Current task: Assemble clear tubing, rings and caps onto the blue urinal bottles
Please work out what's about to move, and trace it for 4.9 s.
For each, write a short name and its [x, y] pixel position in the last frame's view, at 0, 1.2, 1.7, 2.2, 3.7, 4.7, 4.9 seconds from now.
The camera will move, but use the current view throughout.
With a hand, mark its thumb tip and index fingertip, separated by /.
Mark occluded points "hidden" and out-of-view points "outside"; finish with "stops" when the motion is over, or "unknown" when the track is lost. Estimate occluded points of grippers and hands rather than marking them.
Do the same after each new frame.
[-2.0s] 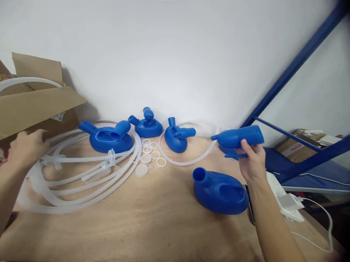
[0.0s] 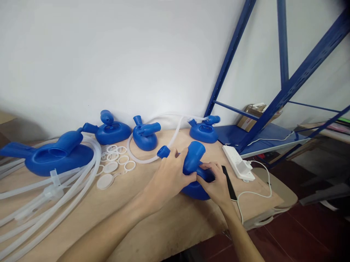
blue urinal bottle: [196, 185] [167, 136] stops
blue funnel spout with handle: [193, 157] [170, 118] [167, 119] stops
blue urinal bottle: [203, 133] [203, 133] [203, 133] [202, 132] [194, 111] [186, 160] [193, 166]
blue funnel spout with handle: [213, 119] [213, 119] [213, 119] [212, 120] [215, 103] [209, 151] [207, 151]
clear tubing with connector cap: [142, 162] [142, 162] [149, 160] [147, 147] [121, 94] [111, 127] [102, 126]
translucent round cap with tether: hidden hidden hidden hidden [223, 107] [225, 154] [224, 151]
left hand: [192, 171]/[191, 150] [168, 156]/[167, 144] [158, 159]/[160, 157] [155, 145]/[155, 147] [120, 95]/[118, 99] [117, 136]/[116, 124] [105, 131]/[107, 123]
right hand: [194, 172]/[199, 168] [166, 125]/[174, 122] unknown

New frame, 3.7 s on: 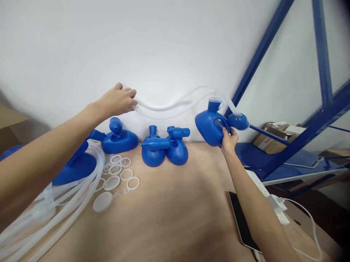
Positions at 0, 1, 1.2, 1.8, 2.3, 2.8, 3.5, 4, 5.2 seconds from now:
blue urinal bottle: [211, 127] [200, 187] [208, 196] [211, 198] stops
blue funnel spout with handle: [238, 122] [239, 188] [235, 186] [241, 191] [281, 190] [106, 159] [104, 151] [105, 151] [133, 169]
clear tubing with connector cap: [134, 104] [119, 137] [109, 136] [111, 104] [101, 127] [135, 113] stops
translucent round cap with tether: [243, 126] [256, 193] [254, 187] [262, 194] [307, 201] [113, 178] [107, 156] [108, 156] [108, 188]
left hand: [132, 105]/[130, 109] [123, 147]/[123, 133] [111, 141]/[115, 131] [117, 112]/[111, 93] [102, 141]/[97, 121] [131, 181]/[116, 123] [128, 165]/[123, 136] [129, 162]/[122, 136] [125, 189]/[127, 170]
right hand: [223, 127]/[226, 126] [214, 185]/[222, 180] [216, 189]/[232, 182] [232, 189]/[233, 185] [264, 190]/[259, 189] [143, 169]/[135, 166] [135, 160]/[128, 155] [134, 158]/[129, 158] [145, 173]/[136, 153]

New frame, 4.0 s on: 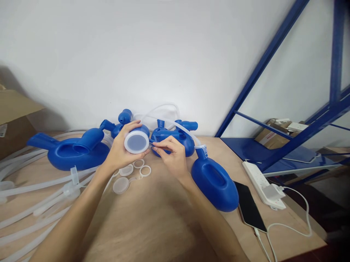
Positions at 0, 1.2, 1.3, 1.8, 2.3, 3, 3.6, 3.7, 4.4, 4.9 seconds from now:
blue funnel spout with handle: [137, 137] [167, 149] [169, 148] [165, 149] [173, 141] [164, 148] [153, 144] [150, 141] [151, 146] [153, 142]
clear tubing with connector cap: [167, 106] [167, 106] [167, 106] [167, 106] [167, 106] [167, 106] [167, 106] [187, 134] [195, 137] [198, 129]
translucent round cap with tether: [137, 142] [153, 162] [156, 161] [155, 159] [145, 155] [134, 163] [127, 169] stops
white sealing ring: hidden hidden hidden hidden [165, 142] [152, 155] hidden hidden hidden hidden
left hand: [150, 149]/[144, 125] [158, 169]/[159, 153] [160, 167]/[159, 153] [161, 163]/[151, 155] [152, 159]/[146, 158] [155, 159]/[145, 163] [156, 153]/[151, 135] [150, 151]/[146, 132] [149, 156]/[148, 138] [153, 153]/[149, 134]
right hand: [155, 146]/[150, 145] [164, 160]/[157, 141] [166, 158]/[159, 141] [169, 157]/[158, 142] [175, 154]/[173, 132] [171, 153]/[161, 140] [156, 156]/[157, 134] [170, 144]/[170, 137] [175, 138]/[170, 139] [174, 134]/[171, 136]

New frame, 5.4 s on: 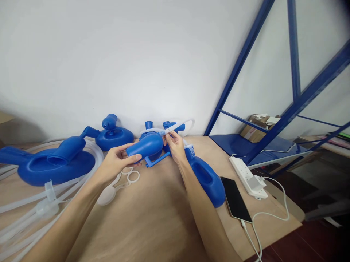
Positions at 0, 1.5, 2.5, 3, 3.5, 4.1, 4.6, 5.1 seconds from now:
blue urinal bottle: [207, 181] [207, 181] [207, 181] [207, 181] [207, 183] [204, 183] [204, 188] [202, 188]
blue funnel spout with handle: [146, 146] [181, 193] [222, 176] [228, 186] stops
clear tubing with connector cap: [182, 124] [228, 133] [211, 136] [216, 139] [215, 140] [216, 139] [215, 139] [219, 138]
left hand: [143, 154]/[140, 142] [168, 210]/[173, 178] [225, 194]/[222, 172] [193, 155]/[193, 153] [194, 157]/[191, 146] [189, 151]/[183, 150] [185, 147]/[181, 149] [167, 121]/[167, 116]
right hand: [167, 134]/[163, 134] [232, 127]/[232, 137] [216, 158]/[213, 165] [210, 162]/[212, 163] [208, 163]/[211, 164] [208, 164]/[211, 165] unknown

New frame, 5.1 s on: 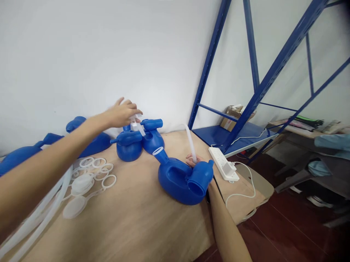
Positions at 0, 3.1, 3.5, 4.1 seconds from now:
clear tubing with connector cap: [188, 131] outside hidden outside
left hand: [139, 119]/[140, 114] outside outside outside

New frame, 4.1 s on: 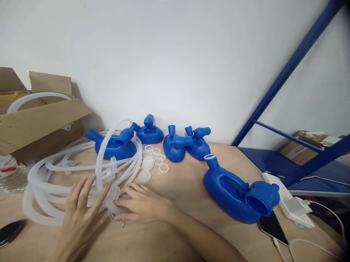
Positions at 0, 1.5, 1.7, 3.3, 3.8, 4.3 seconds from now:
blue urinal bottle: [231, 194] [231, 194] [231, 194] [207, 183] [200, 177] hidden
blue funnel spout with handle: [262, 198] [262, 198] [262, 198] [235, 176] hidden hidden
clear tubing with connector cap: [100, 164] [104, 189] stops
white sealing ring: [209, 156] [209, 156] [209, 156] [154, 154] hidden hidden
left hand: [105, 201]/[110, 187] [169, 182]/[172, 177] [202, 168]/[201, 167] [158, 160]/[156, 161] [183, 168]/[181, 161] [179, 168]/[180, 161]
right hand: [114, 223]/[116, 207] [174, 214]/[169, 197] [278, 194]/[287, 182] [217, 180]/[240, 162] unknown

